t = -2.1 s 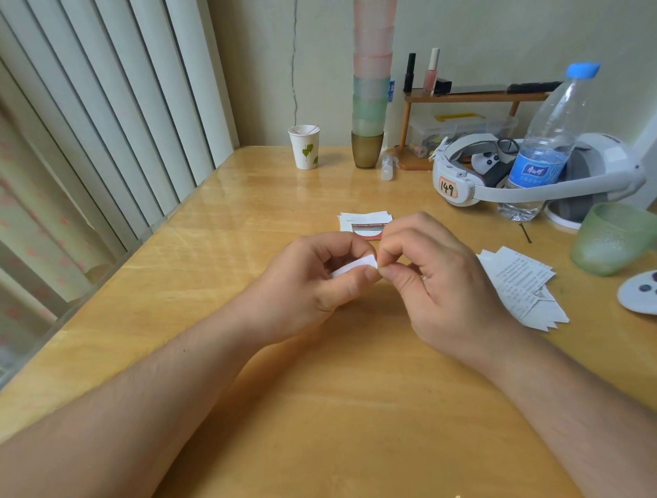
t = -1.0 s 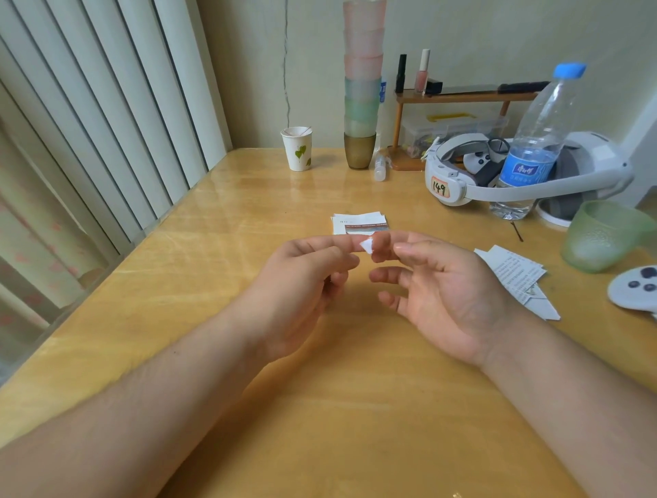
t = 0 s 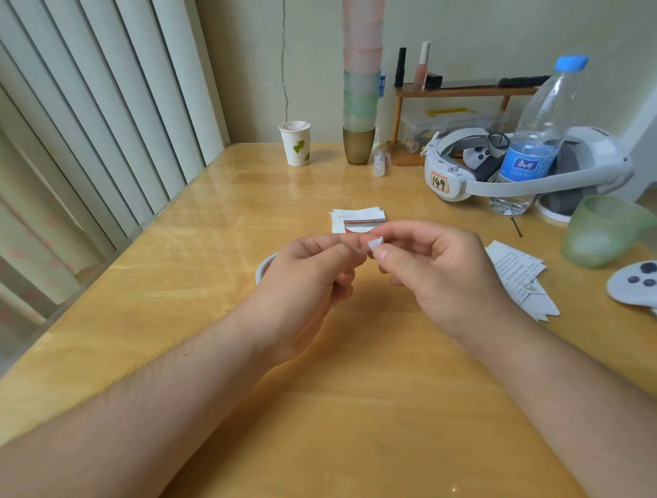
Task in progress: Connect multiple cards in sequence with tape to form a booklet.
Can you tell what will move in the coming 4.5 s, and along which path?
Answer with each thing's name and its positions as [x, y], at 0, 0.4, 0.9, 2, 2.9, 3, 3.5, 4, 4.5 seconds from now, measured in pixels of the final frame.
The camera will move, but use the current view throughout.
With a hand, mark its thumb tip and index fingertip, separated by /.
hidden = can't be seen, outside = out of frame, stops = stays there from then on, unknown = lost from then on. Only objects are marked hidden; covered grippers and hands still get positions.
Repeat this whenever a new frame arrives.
small white-backed tape piece: [376, 244] [382, 244] [387, 247] [393, 238] [387, 230] [388, 231] [393, 234] stops
left hand: [359, 257]/[384, 254] [371, 269]/[397, 256] [358, 292]/[400, 257] [371, 318]/[405, 243] [367, 310]/[394, 236] [367, 309]/[395, 234] [371, 320]/[398, 237] stops
right hand: [374, 248]/[371, 235] [383, 249]/[382, 241] [385, 248]/[381, 239] [396, 245]/[395, 247] [402, 240]/[401, 248] [402, 237]/[401, 246] [395, 242]/[396, 248] [399, 244]/[398, 250] [400, 242]/[398, 244]

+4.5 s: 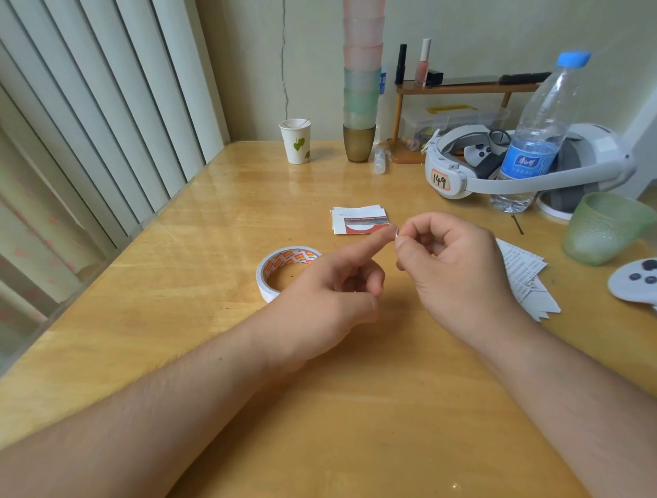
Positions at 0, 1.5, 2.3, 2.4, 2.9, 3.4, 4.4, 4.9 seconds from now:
white tape backing scrap: hidden hidden hidden hidden hidden hidden [432, 225] [424, 264]
left hand: [371, 314]/[398, 238] [366, 304]/[398, 230] [361, 308]/[398, 233] [361, 309]/[400, 236] [368, 307]/[399, 226] [367, 308]/[401, 232] [369, 311]/[402, 233] [374, 317]/[406, 251]
right hand: [401, 240]/[398, 241] [395, 231]/[391, 238] [400, 241]/[397, 250] [401, 247]/[394, 250] [399, 237]/[399, 239] [395, 231]/[393, 236] [441, 225]/[441, 233] [441, 247]/[418, 254]

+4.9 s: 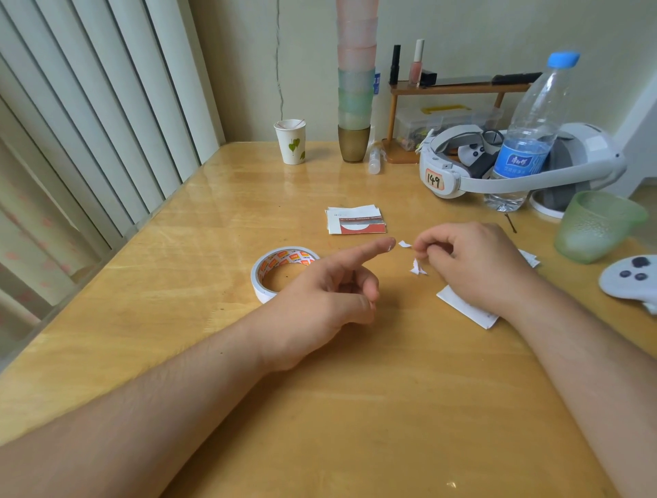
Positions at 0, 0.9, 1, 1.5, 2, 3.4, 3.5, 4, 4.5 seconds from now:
small white-backed tape piece: [392, 245] [392, 249] [392, 250] [393, 245] [374, 214] hidden hidden hidden hidden
white printed card with folded edge: [470, 305] [475, 297] [476, 296] [475, 280] [410, 277] [392, 250] [394, 248] [395, 252] [399, 257]
left hand: [368, 316]/[399, 250] [367, 318]/[397, 252] [366, 318]/[396, 252] [369, 313]/[396, 249] [381, 275]/[373, 209] [373, 275]/[384, 227] [375, 277]/[386, 228] [381, 296]/[389, 248] [374, 264]/[399, 240]
right hand: [435, 246]/[412, 253] [464, 307]/[445, 285] [462, 307]/[450, 281] [451, 272]/[453, 260] [388, 268]/[397, 259] [401, 237]/[388, 233] [405, 234]/[393, 233] [407, 237]/[394, 235] [393, 251]/[379, 238]

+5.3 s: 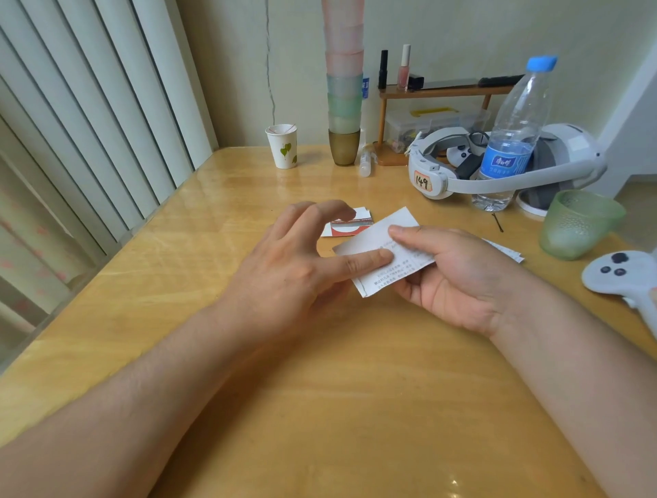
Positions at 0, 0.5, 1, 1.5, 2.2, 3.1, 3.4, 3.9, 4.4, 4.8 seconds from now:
white printed card with folded edge: [386, 253] [389, 238] [399, 229] [387, 233] [390, 219] [393, 220] [394, 228] [396, 215] [391, 215] [387, 213]
left hand: [348, 273]/[380, 243] [350, 286]/[378, 223] [349, 292]/[374, 216] [340, 274]/[375, 231] [357, 294]/[377, 215] [347, 286]/[376, 218] [347, 275]/[378, 220] [367, 301]/[381, 209] [389, 331]/[374, 205] [378, 312]/[365, 195]
right hand: [386, 235]/[375, 234] [394, 222]/[381, 225] [405, 208]/[400, 207] [393, 233]/[387, 229] [403, 213]/[391, 209] [394, 231]/[387, 221] [397, 233]/[386, 228] [397, 223]/[387, 210] [394, 227]/[370, 215] [387, 224]/[363, 219]

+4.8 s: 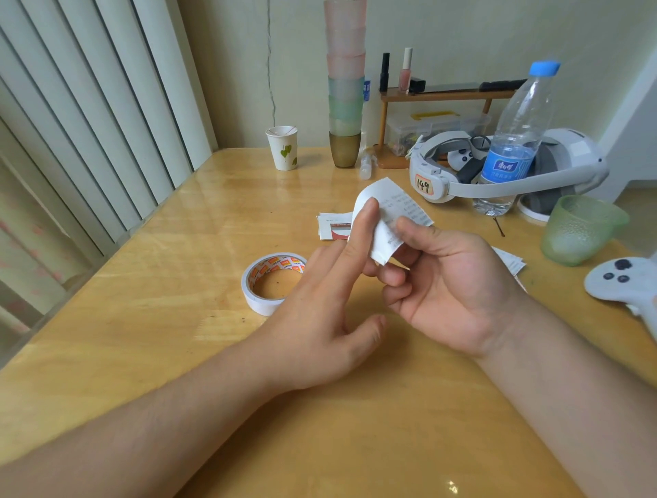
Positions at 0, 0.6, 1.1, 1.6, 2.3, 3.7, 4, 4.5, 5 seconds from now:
white printed card with folded edge: [389, 218] [393, 220] [376, 218] [394, 246] [403, 256] [402, 256] [403, 257] [366, 256] [385, 224]
white printed paper card: [510, 261] [510, 261] [510, 261] [510, 261] [498, 262] [468, 193] [454, 198] [416, 237] [393, 263]
left hand: [380, 318]/[368, 199] [363, 295]/[330, 182] [350, 243]/[362, 253] [361, 257]/[377, 262] [368, 262]/[385, 270] [365, 265]/[380, 264] [365, 266]/[379, 264] [357, 265]/[373, 261] [352, 249]/[372, 242]
right hand: [390, 229]/[364, 223] [396, 233]/[387, 227] [379, 233]/[370, 229] [445, 203]/[435, 199] [465, 276]/[487, 228] [473, 209]/[494, 147] [476, 204]/[477, 178] [446, 234]/[443, 219] [418, 243]/[424, 237]

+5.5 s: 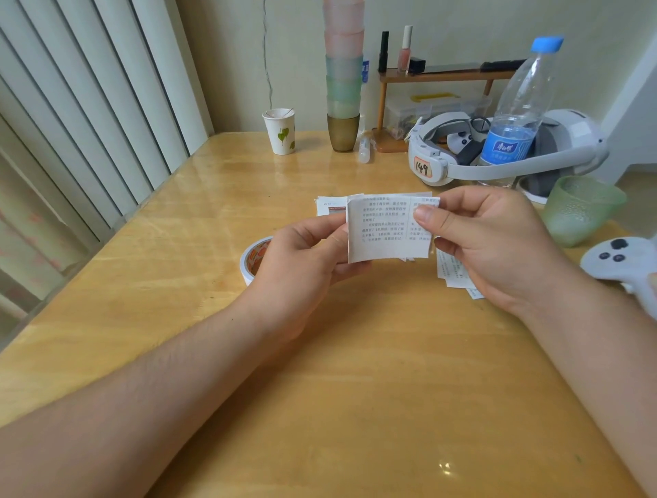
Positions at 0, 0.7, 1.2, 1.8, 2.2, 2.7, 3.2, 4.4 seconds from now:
white printed paper card: [391, 228] [395, 231] [392, 230] [392, 231] [394, 229] [393, 232] [375, 238] [400, 233]
left hand: [354, 227]/[375, 223] [351, 232]/[370, 237] [353, 235]/[366, 234] [352, 234]/[365, 242] [354, 233]/[369, 232] [364, 238]/[376, 220] [362, 231]/[371, 232] [345, 269]/[371, 264]
right hand: [415, 213]/[418, 213] [417, 216]/[422, 214] [416, 214]/[422, 212] [414, 219]/[425, 207] [404, 220]/[406, 196] [391, 235]/[382, 223] [376, 242]/[367, 227] [401, 227]/[399, 229]

